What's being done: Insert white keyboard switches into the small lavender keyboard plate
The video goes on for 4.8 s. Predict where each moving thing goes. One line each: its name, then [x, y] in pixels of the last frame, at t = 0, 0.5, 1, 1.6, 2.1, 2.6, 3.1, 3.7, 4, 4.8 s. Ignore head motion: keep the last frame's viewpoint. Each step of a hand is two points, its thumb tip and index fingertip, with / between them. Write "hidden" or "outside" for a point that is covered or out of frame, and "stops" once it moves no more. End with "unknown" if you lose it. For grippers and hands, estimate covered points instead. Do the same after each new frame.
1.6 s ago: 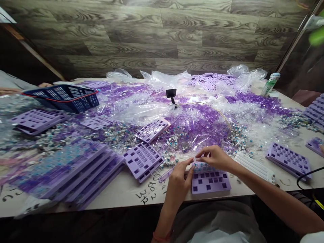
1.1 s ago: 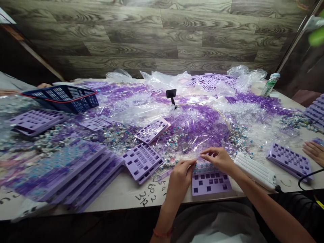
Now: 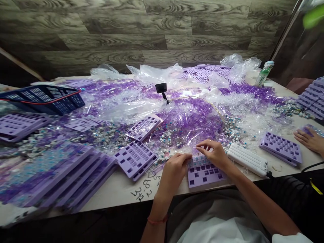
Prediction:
left hand: [187, 159]/[193, 157] [188, 160]/[192, 155] [187, 162]/[191, 157] [186, 162]/[191, 158] [187, 161]/[188, 152] [188, 161]/[193, 158] stops
right hand: [196, 148]/[195, 147] [192, 155]/[190, 155] [192, 158]/[190, 158] [192, 159]/[190, 158] [194, 154]/[191, 154] [196, 149]/[195, 149] [196, 149]/[195, 149] [196, 150]/[195, 150] [195, 151]/[194, 150] [193, 158]/[190, 157]

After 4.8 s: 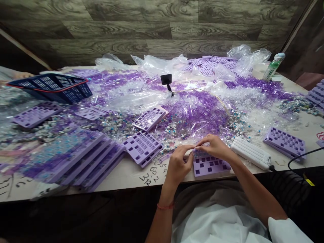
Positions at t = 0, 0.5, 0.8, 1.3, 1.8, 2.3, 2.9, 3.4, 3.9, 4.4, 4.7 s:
left hand: [193, 153]/[196, 149] [192, 151]/[196, 150] [191, 152]/[197, 150] [190, 151]/[195, 152] [192, 150]/[193, 151] [193, 150]/[193, 149] [186, 126]/[188, 121] [179, 132]/[185, 126] [182, 129]/[185, 125] [181, 130]/[185, 127] [181, 130]/[184, 128]
right hand: [197, 148]/[194, 148] [197, 149]/[193, 149] [197, 149]/[195, 149] [198, 148]/[197, 148] [199, 149]/[198, 150] [198, 149]/[197, 148] [211, 122]/[210, 123] [211, 121]/[210, 120] [209, 122]/[208, 121] [206, 124]/[204, 123] [205, 125]/[203, 124]

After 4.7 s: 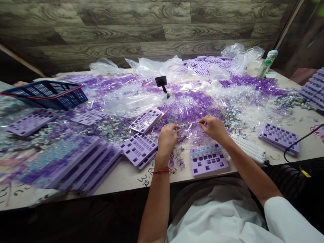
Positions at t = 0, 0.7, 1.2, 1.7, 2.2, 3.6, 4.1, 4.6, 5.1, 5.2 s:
left hand: [178, 131]/[180, 129] [193, 133]/[187, 126] [207, 144]/[206, 142] [207, 147]/[208, 147] [207, 147]/[209, 148] [187, 133]/[190, 128] stops
right hand: [200, 124]/[199, 124] [194, 135]/[191, 132] [218, 142]/[216, 143] [218, 145]/[216, 147] [220, 145]/[217, 146] [205, 118]/[199, 117] [203, 116]/[200, 113] [206, 118]/[202, 114] [210, 115]/[200, 112] [208, 114]/[199, 112]

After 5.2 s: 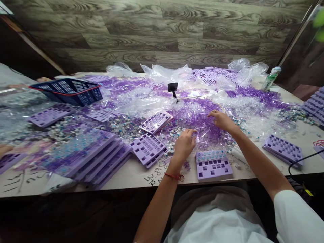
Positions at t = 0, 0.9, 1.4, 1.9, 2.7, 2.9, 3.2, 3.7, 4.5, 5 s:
left hand: [195, 137]/[197, 133] [195, 137]/[198, 133] [195, 137]/[198, 133] [216, 147]/[219, 143] [220, 147]/[221, 144] [220, 150]/[221, 148] [220, 151]/[222, 149] [220, 151]/[221, 150] [218, 154]/[222, 152] [218, 155]/[221, 155]
right hand: [215, 121]/[206, 118] [210, 119]/[206, 115] [210, 117]/[209, 116] [222, 144]/[218, 142] [226, 148]/[223, 145] [225, 150]/[222, 148] stops

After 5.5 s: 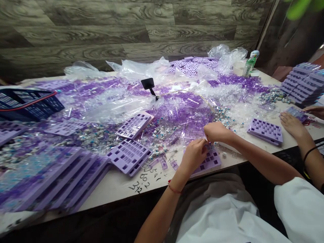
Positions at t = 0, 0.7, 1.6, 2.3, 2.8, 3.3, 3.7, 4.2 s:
right hand: [213, 141]/[209, 139] [215, 141]/[210, 142] [203, 139]/[204, 133] [208, 142]/[207, 140] [214, 143]/[209, 144] [217, 141]/[211, 141] [215, 142]/[210, 141] [214, 144]/[208, 144]

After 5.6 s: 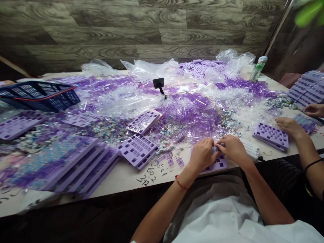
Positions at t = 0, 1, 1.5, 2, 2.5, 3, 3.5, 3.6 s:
small lavender keyboard plate with switches: [209, 159] [204, 155] [204, 156] [203, 156] [205, 155] [202, 152] [200, 156] [199, 158]
left hand: [217, 152]/[213, 147] [213, 147]/[213, 140] [215, 152]/[214, 142] [217, 152]/[214, 143] [217, 151]/[214, 142] [215, 147]/[211, 140] [212, 149]/[206, 142] [210, 151]/[204, 144]
right hand: [217, 145]/[215, 146] [214, 140]/[210, 135] [217, 143]/[212, 138] [215, 144]/[211, 141] [221, 143]/[215, 135] [307, 118]/[287, 121] [250, 131]/[248, 127] [232, 139]/[233, 132]

